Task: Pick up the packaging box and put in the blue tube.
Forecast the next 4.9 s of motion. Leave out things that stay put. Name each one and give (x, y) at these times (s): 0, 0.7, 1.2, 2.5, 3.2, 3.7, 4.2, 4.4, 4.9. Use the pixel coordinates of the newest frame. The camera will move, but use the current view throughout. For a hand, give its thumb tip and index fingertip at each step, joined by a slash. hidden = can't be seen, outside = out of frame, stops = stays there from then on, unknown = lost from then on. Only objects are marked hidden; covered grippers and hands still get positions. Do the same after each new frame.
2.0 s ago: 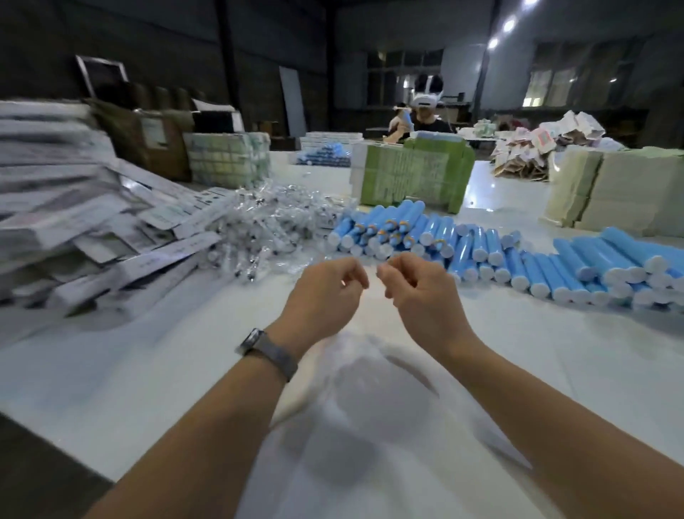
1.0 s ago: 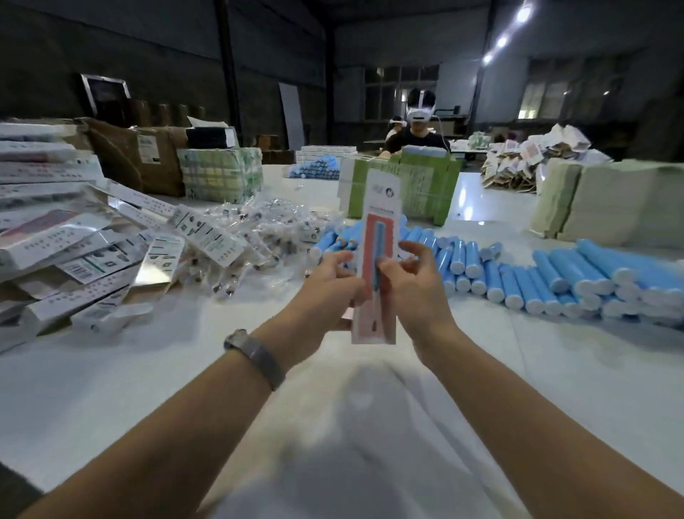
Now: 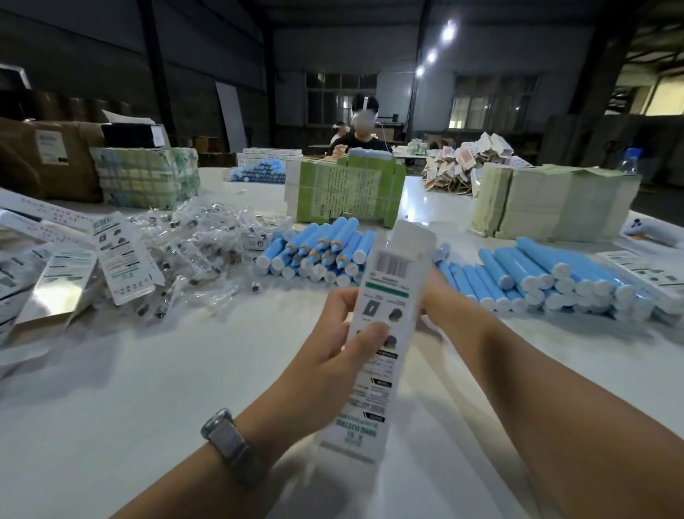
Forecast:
white toothbrush packaging box: (376, 345) (349, 311) (358, 317) (336, 319) (329, 323) (270, 309) (280, 309) (287, 313) (302, 317)
blue tube: hidden (440, 165) (394, 140) hidden hidden hidden hidden hidden hidden
brush head in clear wrapper: hidden hidden hidden hidden hidden hidden hidden (332, 158) (325, 227)
left hand: (380, 326)/(377, 308) (386, 349)/(361, 273) (398, 354)/(378, 288) (295, 267)/(357, 262) (318, 267)/(325, 248) (252, 259)/(260, 245) (267, 260)/(272, 240) (274, 265)/(277, 238) (292, 270)/(290, 233)
right hand: (397, 280)/(402, 281) (415, 190)/(413, 162) (364, 197)/(391, 90) (348, 273)/(352, 222) (338, 281)/(336, 269) unknown

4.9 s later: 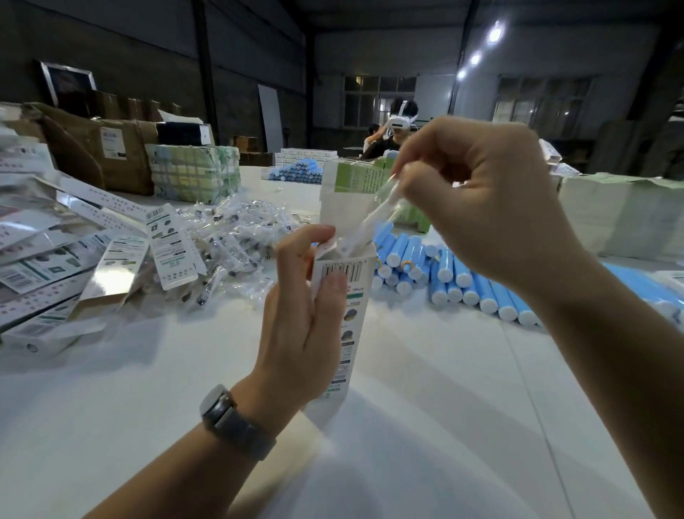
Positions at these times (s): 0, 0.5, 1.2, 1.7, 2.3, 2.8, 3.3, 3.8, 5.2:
brush head in clear wrapper: (369, 225) (352, 229) hidden hidden hidden hidden hidden hidden hidden
left hand: (334, 266)/(334, 229) (337, 268)/(334, 236) (332, 262)/(328, 236) (325, 259)/(327, 231) (322, 249)/(340, 245) (313, 240)/(334, 248) (317, 237)/(335, 234) (324, 248)/(335, 241) (324, 252)/(333, 232)
right hand: (404, 169)/(387, 182) (363, 202)/(361, 189) (352, 248)/(336, 251) (348, 261)/(330, 253) (353, 254)/(355, 256) (357, 249)/(349, 195) (363, 254)/(352, 239) (341, 243)/(346, 249) (354, 236)/(343, 228)

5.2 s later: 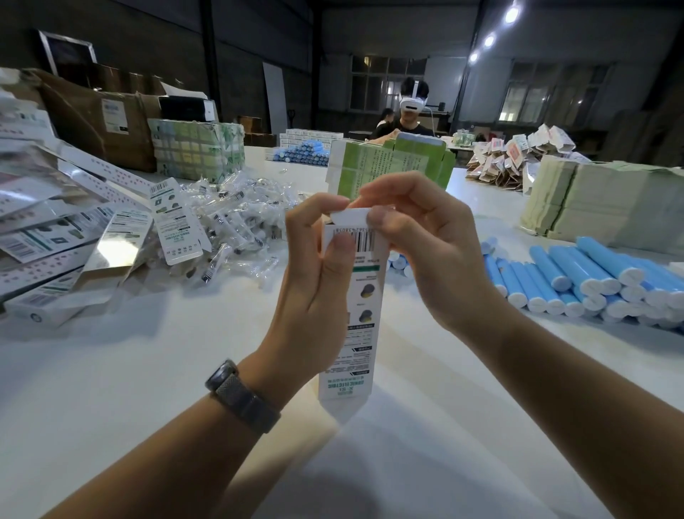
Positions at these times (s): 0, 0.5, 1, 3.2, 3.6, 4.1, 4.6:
white toothbrush packaging box: (353, 303) (351, 308) (341, 312) outside hidden hidden hidden
white toothbrush packaging box: (116, 244) (116, 244) (116, 244) (116, 244) (116, 244) (109, 248) (264, 210)
left hand: (339, 226)/(350, 203) (344, 225)/(355, 217) (346, 230)/(352, 226) unknown
right hand: (371, 210)/(359, 202) (372, 219)/(369, 214) (368, 232)/(371, 227) unknown

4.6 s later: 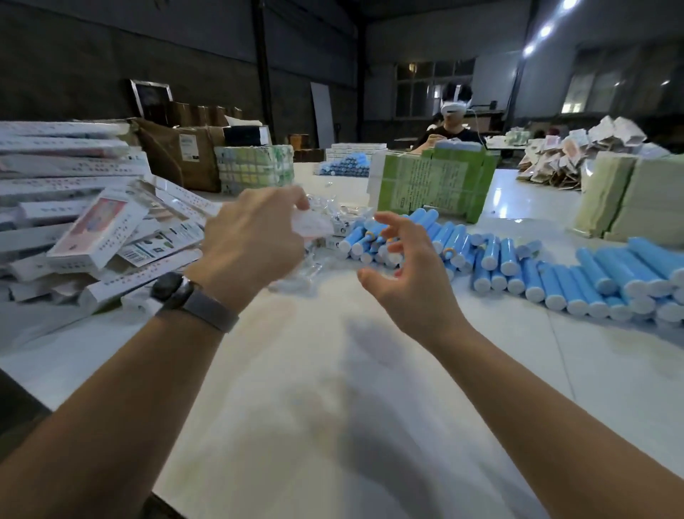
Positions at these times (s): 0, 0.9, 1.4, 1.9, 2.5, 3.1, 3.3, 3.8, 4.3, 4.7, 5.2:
white toothbrush packaging box: (305, 223) (448, 284) (435, 278) (422, 275) (415, 263) (423, 265) (430, 271) (415, 266) (385, 263) (323, 245) (290, 223)
blue tube: hidden hidden hidden hidden (509, 241) (506, 129) (503, 125) (461, 190) hidden hidden hidden
left hand: (293, 233)/(309, 202) (461, 274)/(442, 243) (454, 282)/(428, 243) (445, 287)/(422, 246) (410, 256)/(417, 242) (425, 258)/(424, 248) (426, 260)/(428, 249) (428, 255)/(430, 241) (419, 249)/(417, 233) (357, 228)/(341, 222) (304, 223)/(293, 215)
right hand: (357, 269)/(370, 217) (436, 290)/(412, 258) (440, 280)/(421, 268) (491, 242)/(490, 243) (504, 241)/(516, 243) (459, 172)/(456, 151) (452, 167)/(479, 117) (426, 210)/(457, 138) (421, 207)/(423, 203) (371, 189)/(361, 184) (335, 226)/(330, 223)

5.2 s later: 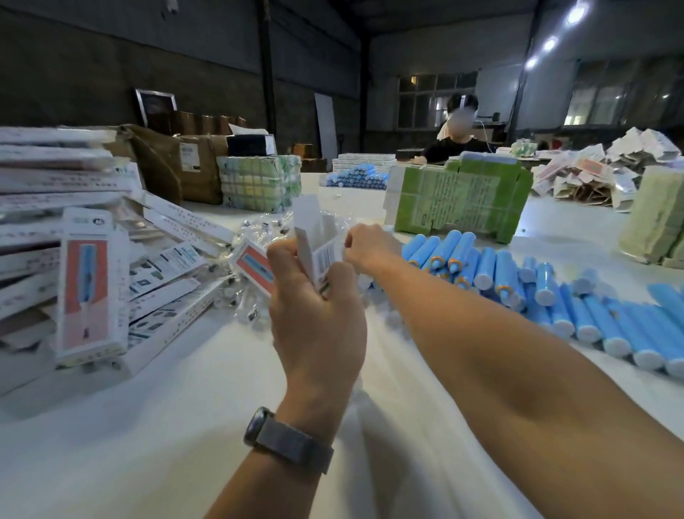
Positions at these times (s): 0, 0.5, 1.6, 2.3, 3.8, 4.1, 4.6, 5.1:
white toothbrush packaging box: (324, 278) (363, 298) (521, 385) (438, 342) (463, 361) (488, 377) (514, 394) (514, 398)
brush head in clear wrapper: hidden (408, 218) (667, 205) (491, 206) hidden hidden hidden hidden
left hand: (331, 260)/(316, 250) (379, 273)/(357, 255) (508, 306)/(518, 279) (429, 273)/(427, 260) (453, 279)/(446, 257) (486, 289)/(462, 245) (499, 303)/(513, 297) (504, 310)/(524, 305)
right hand: (356, 250)/(349, 246) (396, 217)/(405, 216) outside/(663, 190) (515, 172)/(501, 180) (465, 270)/(458, 277) (508, 276)/(509, 248) (519, 311)/(504, 282) (535, 312)/(533, 301)

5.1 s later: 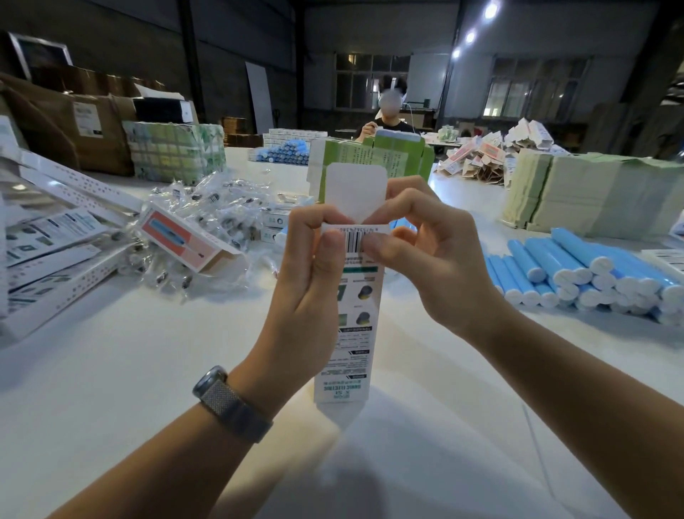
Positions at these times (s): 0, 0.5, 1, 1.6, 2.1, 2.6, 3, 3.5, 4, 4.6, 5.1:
white toothbrush packaging box: (348, 297) (351, 307) (349, 308) (354, 309) (353, 309) (353, 306) (355, 308) (354, 311) stops
left hand: (338, 229)/(354, 227) (339, 230)/(333, 194) (354, 237)/(341, 190) (348, 237)/(350, 214) (344, 233)/(341, 201) (344, 235)/(348, 204) (342, 230)/(348, 214) (342, 235)/(351, 220) (338, 233)/(348, 224) (334, 233)/(342, 215) (339, 234)/(347, 225)
right hand: (365, 233)/(367, 227) (363, 230)/(359, 209) (363, 235)/(338, 207) (361, 231)/(347, 205) (364, 222)/(366, 219) (359, 216)/(363, 218) (371, 222)/(370, 228) (374, 222)/(370, 229) (384, 233)/(368, 225) (384, 227)/(385, 235) (375, 224)/(383, 235)

